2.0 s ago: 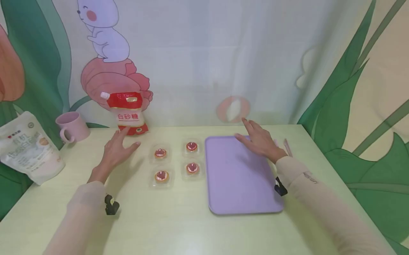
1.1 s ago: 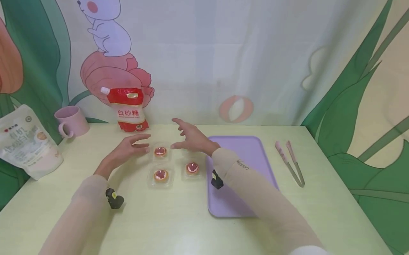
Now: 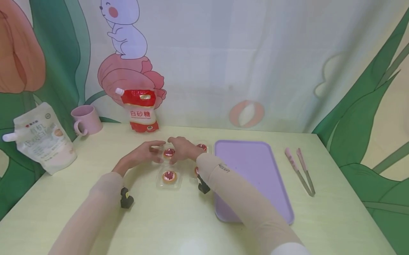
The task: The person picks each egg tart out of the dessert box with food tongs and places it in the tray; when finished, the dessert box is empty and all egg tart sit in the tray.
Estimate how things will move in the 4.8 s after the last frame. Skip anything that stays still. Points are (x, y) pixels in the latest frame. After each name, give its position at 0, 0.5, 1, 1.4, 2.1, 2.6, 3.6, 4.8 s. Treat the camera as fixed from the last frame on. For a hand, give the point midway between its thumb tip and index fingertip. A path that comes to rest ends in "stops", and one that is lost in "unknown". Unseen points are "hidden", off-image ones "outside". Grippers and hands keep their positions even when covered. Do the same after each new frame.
clear plastic dessert box lid: (169, 151) (168, 151) (168, 151) (169, 151) (170, 151) (170, 150) (170, 149) (182, 133)
right hand: (172, 150) (171, 149) (171, 150) (171, 150) (171, 150) (171, 150) (170, 149) (180, 130)

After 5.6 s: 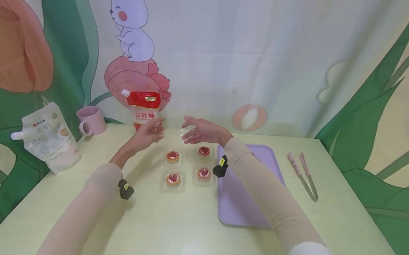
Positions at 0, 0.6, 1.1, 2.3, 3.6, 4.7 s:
clear plastic dessert box lid: (184, 132) (182, 133) (178, 131) (174, 133) (174, 137) (175, 139)
left hand: (168, 127) (177, 125) (175, 124) (171, 129) (172, 134) (168, 133)
right hand: (185, 124) (185, 124) (184, 124) (184, 130) (182, 136) (186, 131)

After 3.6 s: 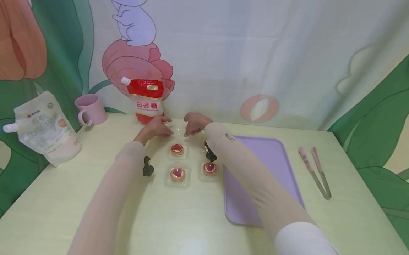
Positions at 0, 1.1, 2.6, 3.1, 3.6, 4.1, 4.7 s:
left hand: (176, 126) (172, 125) (208, 141) stops
right hand: (187, 128) (191, 124) (215, 141) stops

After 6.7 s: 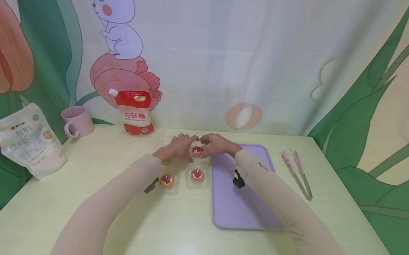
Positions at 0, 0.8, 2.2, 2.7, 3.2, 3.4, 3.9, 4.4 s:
clear plastic dessert box lid: (199, 147) (216, 140) (215, 130) (211, 129) (207, 125) (204, 121) (199, 120) (198, 128)
left hand: (198, 149) (199, 147) (198, 122) (202, 117) (197, 118) (194, 116) (192, 117) (192, 126)
right hand: (201, 147) (215, 140) (212, 126) (210, 123) (209, 119) (209, 116) (208, 119) (207, 127)

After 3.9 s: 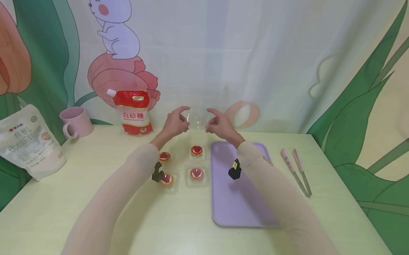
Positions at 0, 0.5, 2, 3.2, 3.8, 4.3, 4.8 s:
clear plastic dessert box lid: (197, 119) (197, 127) (197, 135) hidden (197, 136) stops
left hand: (191, 116) (191, 125) (191, 132) (169, 152) (166, 173) stops
right hand: (206, 118) (206, 126) (207, 134) (192, 137) (174, 169) (170, 174) (168, 173)

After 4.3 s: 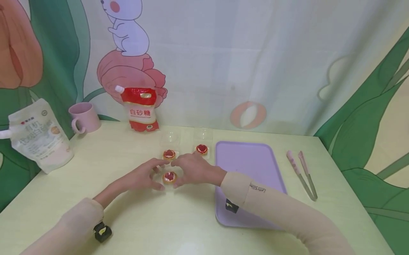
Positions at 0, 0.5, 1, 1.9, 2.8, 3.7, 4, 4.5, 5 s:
clear plastic dessert box lid: (169, 176) (168, 175) (168, 175) (169, 175) (168, 174) (171, 168) (174, 167) (178, 159) (178, 154)
right hand: (175, 172) (173, 171) (173, 172) (170, 173) (170, 172) (172, 168) (177, 165) (180, 159) (181, 153)

